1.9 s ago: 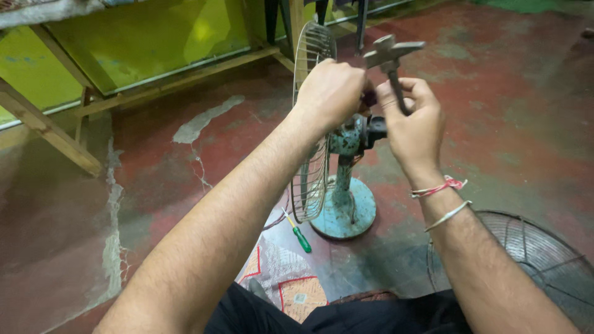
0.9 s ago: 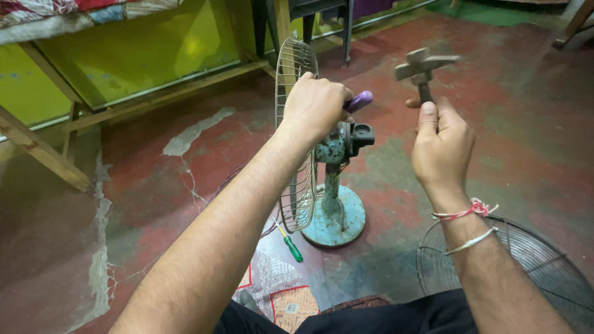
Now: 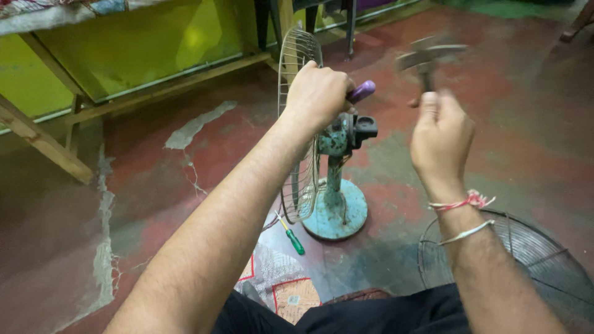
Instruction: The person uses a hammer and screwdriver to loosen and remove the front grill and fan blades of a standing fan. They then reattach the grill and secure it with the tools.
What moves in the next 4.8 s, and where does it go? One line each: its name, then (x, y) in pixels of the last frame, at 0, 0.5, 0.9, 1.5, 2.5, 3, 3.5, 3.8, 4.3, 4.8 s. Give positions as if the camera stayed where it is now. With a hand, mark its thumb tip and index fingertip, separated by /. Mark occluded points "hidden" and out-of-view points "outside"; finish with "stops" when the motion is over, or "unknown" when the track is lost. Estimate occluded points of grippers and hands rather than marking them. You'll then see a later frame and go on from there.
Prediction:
metal claw hammer with black handle: (427, 76) (420, 81) (414, 85) (413, 79) (410, 73) (434, 70) (431, 69) (418, 76) (407, 79) (397, 80)
purple-handled screwdriver: (359, 93) (364, 89) (362, 89) (359, 88) (359, 85) (358, 87) (360, 86) (361, 88) (360, 87) (357, 81)
right hand: (429, 90)/(419, 102) (425, 97)/(410, 109) (422, 103)/(411, 114) (418, 95)/(414, 105) (415, 86)/(413, 102) (435, 84)/(423, 98) (431, 87)/(421, 102) (422, 91)/(413, 107) (408, 95)/(405, 108) (402, 97)/(400, 112)

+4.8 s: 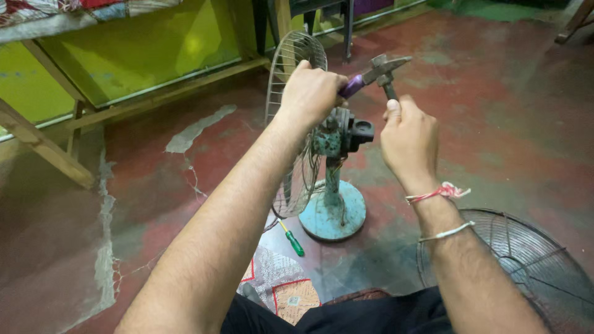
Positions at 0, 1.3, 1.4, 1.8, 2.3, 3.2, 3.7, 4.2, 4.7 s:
metal claw hammer with black handle: (388, 85) (391, 73) (420, 62) (396, 71) (405, 71) (403, 141) (386, 190) (371, 245) (365, 266)
purple-handled screwdriver: (350, 87) (345, 88) (350, 88) (346, 91) (348, 91) (386, 106) (354, 180) (346, 249) (349, 276)
light blue fan with wire cage and blades: (324, 141) (322, 141) (324, 141) (322, 144) (324, 142) (295, 144) stops
left hand: (347, 107)/(340, 96) (346, 103)/(341, 91) (346, 103)/(339, 93) (346, 105)/(343, 93) (347, 107)/(339, 97) (378, 112)/(383, 95) (375, 195)/(365, 175) (349, 257)/(345, 251) (339, 273)/(337, 268)
right hand: (393, 102)/(392, 117) (397, 88)/(396, 100) (421, 77)/(412, 93) (401, 85)/(401, 96) (408, 88)/(403, 105) (385, 158)/(387, 150) (375, 205)/(375, 201) (369, 263)/(378, 255) (367, 269)/(371, 265)

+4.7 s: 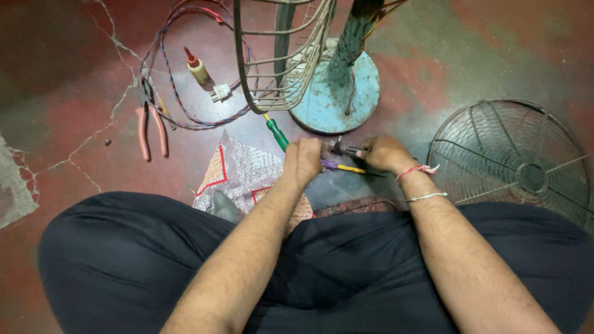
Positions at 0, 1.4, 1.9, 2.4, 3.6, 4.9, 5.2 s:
light blue fan with wire cage and blades: (342, 42) outside outside outside outside outside outside
left hand: (322, 158)/(321, 151) outside outside outside outside outside outside
right hand: (356, 154)/(361, 149) outside outside outside outside outside outside

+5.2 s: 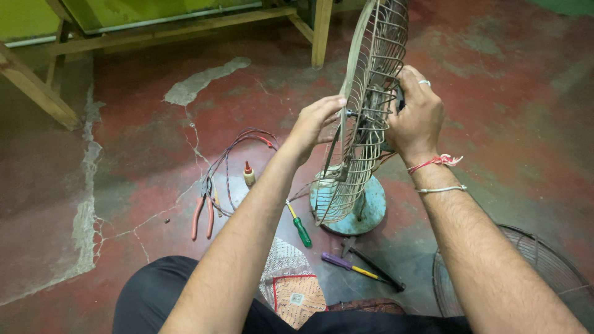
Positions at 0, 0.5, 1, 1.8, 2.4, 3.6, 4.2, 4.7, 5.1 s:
metal claw hammer with black handle: (368, 263) (368, 263) (368, 263) (368, 263) (368, 263) (368, 263) (368, 263) (359, 253) (351, 250)
light blue fan with wire cage and blades: (370, 127) (370, 128) (372, 126) (372, 127) (369, 125) (389, 143) (381, 165) stops
left hand: (338, 106)/(341, 99) (342, 113)/(340, 103) (341, 115)/(335, 102) (340, 113)/(337, 104) (339, 116)/(329, 104) (370, 138)/(334, 125) (335, 215)/(326, 219) (348, 256)/(338, 249) (335, 250)/(333, 244)
right hand: (395, 93)/(394, 72) (384, 89)/(386, 72) (386, 91)/(387, 70) (389, 92)/(389, 70) (386, 94)/(388, 71) (487, 164)/(498, 125) (348, 267)/(348, 260) (370, 264)/(374, 262) (359, 259)/(363, 257)

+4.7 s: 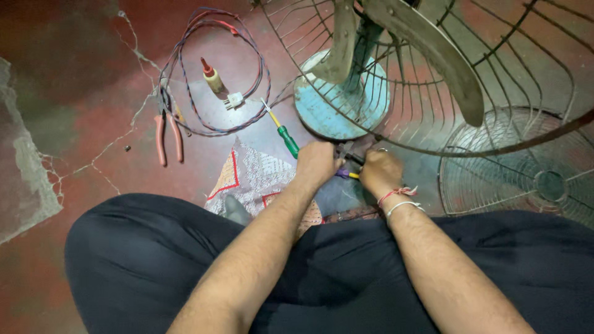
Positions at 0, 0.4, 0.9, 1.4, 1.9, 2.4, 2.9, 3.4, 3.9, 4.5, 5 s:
metal claw hammer with black handle: (354, 159) (348, 159) (339, 169) hidden hidden hidden hidden hidden hidden hidden hidden
light blue fan with wire cage and blades: (376, 37) (376, 37) (376, 37) (376, 37) outside outside outside outside outside outside outside
left hand: (341, 162)/(329, 157) (325, 159)/(323, 152) (282, 124)/(280, 124) outside outside outside outside outside outside outside outside
right hand: (366, 167)/(370, 163) (353, 165)/(358, 162) (308, 166)/(316, 155) (377, 137)/(381, 86) (390, 57)/(408, 21) (388, 48)/outside (372, 55)/(397, 8) (365, 69)/(387, 26) (359, 71)/(377, 34) (376, 64)/(407, 8) (348, 43)/outside

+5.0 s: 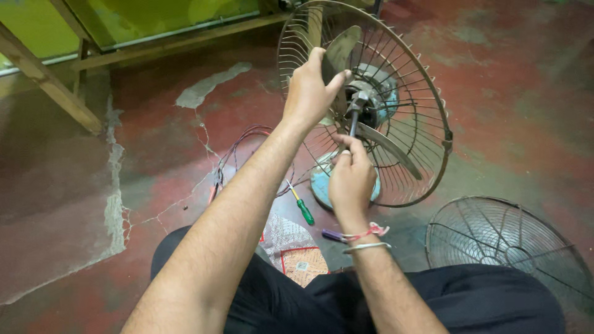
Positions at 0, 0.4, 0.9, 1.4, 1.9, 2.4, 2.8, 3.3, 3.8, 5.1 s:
metal claw hammer with black handle: (355, 114) (359, 116) (359, 129) (357, 134) (357, 139) (356, 138) (359, 137) stops
left hand: (347, 73)/(325, 57) (350, 76)/(331, 59) (359, 87)/(341, 70) (358, 91)/(342, 74) (360, 95)/(345, 74) (360, 96)/(345, 77) (348, 117)/(339, 105) (334, 120)/(343, 113) (331, 122)/(339, 111) (332, 124)/(335, 116)
right hand: (346, 150)/(340, 134) (360, 153)/(364, 133) (348, 162)/(351, 151) (340, 163)/(334, 160) (336, 165)/(329, 168) (333, 163)/(329, 167) (337, 162)/(335, 163) (333, 163)/(329, 163) (335, 162)/(333, 163) (339, 163)/(336, 165)

